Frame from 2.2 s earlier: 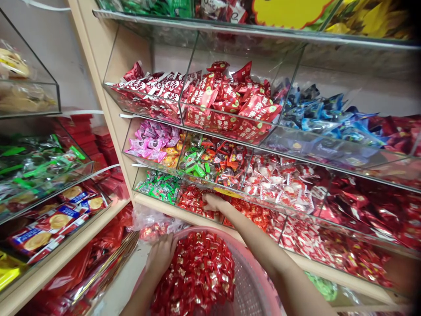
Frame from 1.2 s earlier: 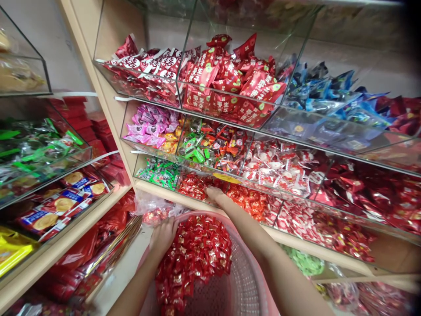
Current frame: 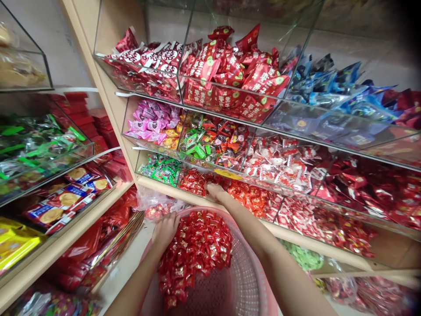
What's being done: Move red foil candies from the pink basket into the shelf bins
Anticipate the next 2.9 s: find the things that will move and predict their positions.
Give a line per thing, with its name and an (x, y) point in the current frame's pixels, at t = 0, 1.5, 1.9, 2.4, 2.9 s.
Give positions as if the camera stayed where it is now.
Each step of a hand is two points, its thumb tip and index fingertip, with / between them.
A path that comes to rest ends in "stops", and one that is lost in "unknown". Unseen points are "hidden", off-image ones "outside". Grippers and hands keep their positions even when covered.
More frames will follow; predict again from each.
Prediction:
right hand: (208, 196)/(206, 192) (183, 270)/(182, 267) (187, 273)/(185, 265) (184, 270)/(185, 266) (184, 269)/(183, 266)

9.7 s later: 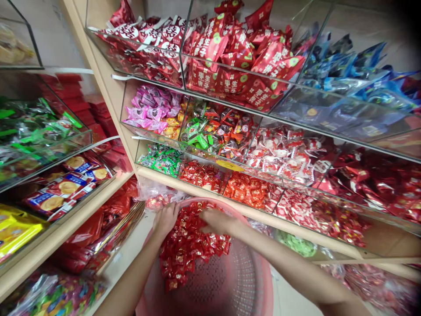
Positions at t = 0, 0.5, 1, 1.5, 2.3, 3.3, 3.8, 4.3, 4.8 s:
right hand: (203, 232)/(205, 226) (203, 266)/(201, 268) (200, 264)/(196, 262) (200, 262)/(197, 262) (202, 259)/(197, 256) (196, 271)/(196, 254) (198, 260)/(194, 260) (194, 262)/(194, 255) (199, 261)/(197, 254)

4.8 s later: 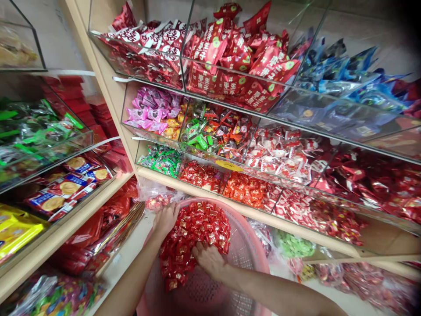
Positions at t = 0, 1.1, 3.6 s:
handful of red foil candies: (197, 252) (198, 169) hidden
right hand: (199, 260)/(197, 254) (196, 164)/(196, 161) unknown

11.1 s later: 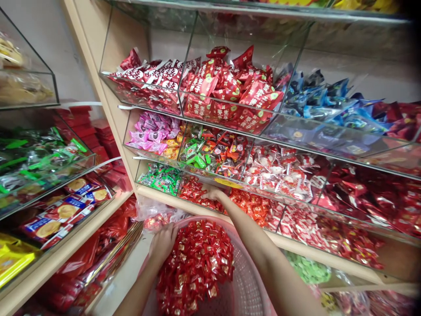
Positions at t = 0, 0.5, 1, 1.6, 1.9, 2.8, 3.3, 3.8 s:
small bunch of red foil candies: hidden hidden (200, 198) (199, 212) hidden hidden hidden hidden
right hand: (201, 197)/(206, 197) (196, 203)/(201, 202) (199, 203)/(203, 201) (197, 220)/(199, 213) (208, 280)/(207, 269) (217, 279)/(215, 281) (220, 281)/(217, 282) (216, 274)/(210, 271)

